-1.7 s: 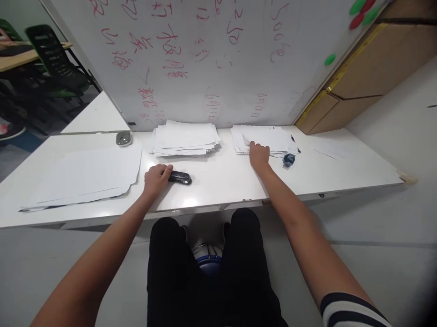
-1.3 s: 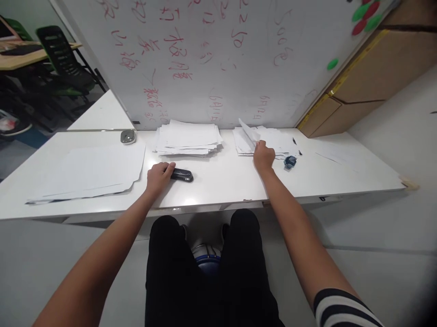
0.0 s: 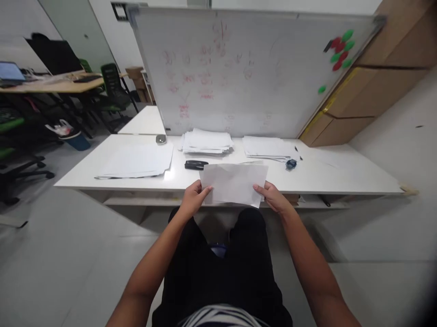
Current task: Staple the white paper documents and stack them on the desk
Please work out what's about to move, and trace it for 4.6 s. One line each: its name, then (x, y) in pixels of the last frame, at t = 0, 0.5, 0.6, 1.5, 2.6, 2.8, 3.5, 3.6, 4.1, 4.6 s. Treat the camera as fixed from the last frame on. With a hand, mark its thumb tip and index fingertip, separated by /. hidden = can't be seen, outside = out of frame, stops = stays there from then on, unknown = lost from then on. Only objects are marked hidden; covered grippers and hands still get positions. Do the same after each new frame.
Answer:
set of white paper sheets: (234, 184) (217, 165) (217, 163) (231, 169) (227, 172) stops
left hand: (211, 186)/(210, 183) (205, 175)/(200, 166) (202, 174)/(199, 168) (193, 164)/(190, 159) (196, 166)/(195, 160) (196, 165)/(194, 163) (198, 166)/(197, 162) (198, 166)/(197, 162) (200, 170)/(196, 166) (203, 165)/(196, 164)
right hand: (255, 184)/(250, 180) (231, 173)/(230, 171) (232, 172)/(231, 170) (247, 171)/(247, 173) (240, 173)/(239, 175) stops

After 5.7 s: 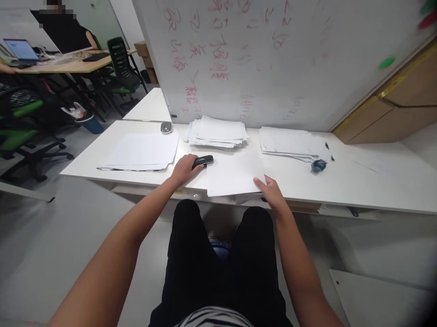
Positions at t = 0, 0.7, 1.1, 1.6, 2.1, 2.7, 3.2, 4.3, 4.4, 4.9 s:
set of white paper sheets: (236, 174) (223, 131) stops
set of white paper sheets: (285, 142) (285, 142) (285, 142) (285, 142) (285, 142) (285, 139) (281, 139) (271, 146) (271, 145) (265, 143)
right hand: (254, 177)/(252, 175) (239, 128)/(247, 122) (271, 149)/(282, 139) (276, 151)/(278, 149) (270, 153)/(277, 149) (278, 151)/(274, 151) (279, 150)/(276, 151) (277, 151)/(277, 155) (276, 151)/(277, 155) (268, 149)/(266, 152)

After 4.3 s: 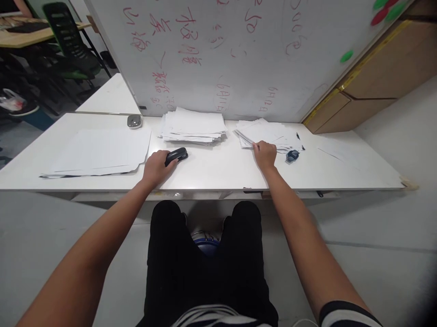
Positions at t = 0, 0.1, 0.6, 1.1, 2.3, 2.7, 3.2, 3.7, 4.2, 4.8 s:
black stapler: (174, 156) (174, 156) (172, 156) (160, 163) (160, 163) (160, 163) (160, 163) (160, 163) (160, 163) (169, 159)
set of white paper sheets: (249, 139) (248, 139) (242, 136) (201, 158) (210, 169) (211, 169) (213, 155) (217, 157) (216, 158) (214, 161)
left hand: (176, 160)/(171, 157) (176, 160)/(171, 157) (174, 159)/(170, 155) (155, 172)/(171, 160) (193, 175)/(191, 166) (193, 171)/(191, 167) (191, 169)/(186, 173) (193, 170)/(188, 173) (193, 170)/(189, 172) (179, 158)/(174, 149)
right hand: (254, 144)/(255, 148) (254, 144)/(255, 148) (246, 143)/(244, 146) (248, 166)/(244, 166) (228, 169)/(231, 161) (228, 170)/(230, 165) (232, 164)/(232, 161) (234, 165)/(234, 162) (234, 165)/(233, 162) (233, 166)/(233, 166)

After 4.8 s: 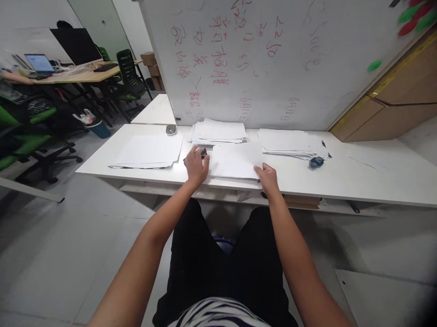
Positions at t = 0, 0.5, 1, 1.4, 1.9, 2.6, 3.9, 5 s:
set of white paper sheets: (236, 161) (234, 164) (231, 169) (231, 167) (231, 162) (230, 166) (240, 160) (222, 128)
left hand: (207, 157)/(203, 149) (204, 159)/(200, 155) (207, 161)/(203, 156) (210, 145)/(203, 152) (212, 146)/(208, 153) (208, 138)/(206, 147) (200, 160)/(194, 159) (198, 159)/(192, 158)
right hand: (254, 166)/(254, 167) (252, 167)/(251, 167) (249, 169)/(247, 170) (249, 167)/(249, 163) (249, 166)/(249, 163) (249, 167)/(248, 163) (260, 164)/(261, 161) (270, 142)/(280, 137)

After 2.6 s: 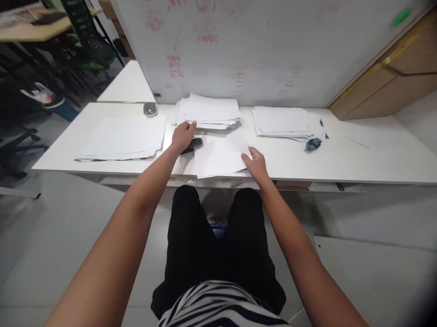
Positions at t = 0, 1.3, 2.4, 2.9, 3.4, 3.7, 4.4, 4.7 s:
black stapler: (190, 145) (184, 146) (181, 142) (183, 141) (184, 141) (183, 140) (178, 145) (178, 145)
set of white paper sheets: (222, 154) (233, 148) (210, 108) stops
set of white paper sheets: (281, 121) (281, 121) (281, 121) (279, 121) (278, 121) (272, 115) (245, 172) (230, 191)
left hand: (194, 122)/(193, 132) (187, 149)/(180, 147) (184, 147)/(177, 147) (186, 146)/(177, 146) (186, 146)/(178, 146) (186, 145)/(177, 146) (212, 182)/(216, 178) (209, 198)/(209, 194)
right hand: (242, 154)/(241, 150) (255, 151)/(256, 147) (265, 124)/(276, 117) (262, 134)/(260, 127) (262, 132)/(259, 134) (268, 125)/(265, 124) (276, 189)/(273, 190) (268, 197)/(265, 197)

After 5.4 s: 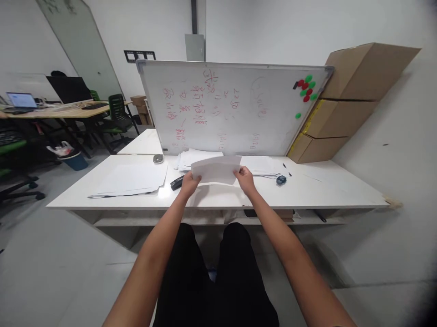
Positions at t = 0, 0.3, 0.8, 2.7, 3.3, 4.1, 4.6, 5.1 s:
black stapler: (179, 182) (179, 182) (179, 182) (187, 182) (187, 181) (188, 181) (190, 183) (191, 183)
set of white paper sheets: (216, 170) (210, 171) (212, 173) hidden (218, 187) stops
left hand: (201, 177)/(201, 174) (197, 182)/(195, 177) (196, 180)/(196, 179) (188, 184)/(187, 179) (188, 182)/(187, 178) (189, 183)/(189, 178) (193, 183)/(194, 177) (196, 185)/(196, 178)
right hand: (233, 170)/(235, 170) (225, 176)/(225, 175) (226, 177)/(228, 176) unknown

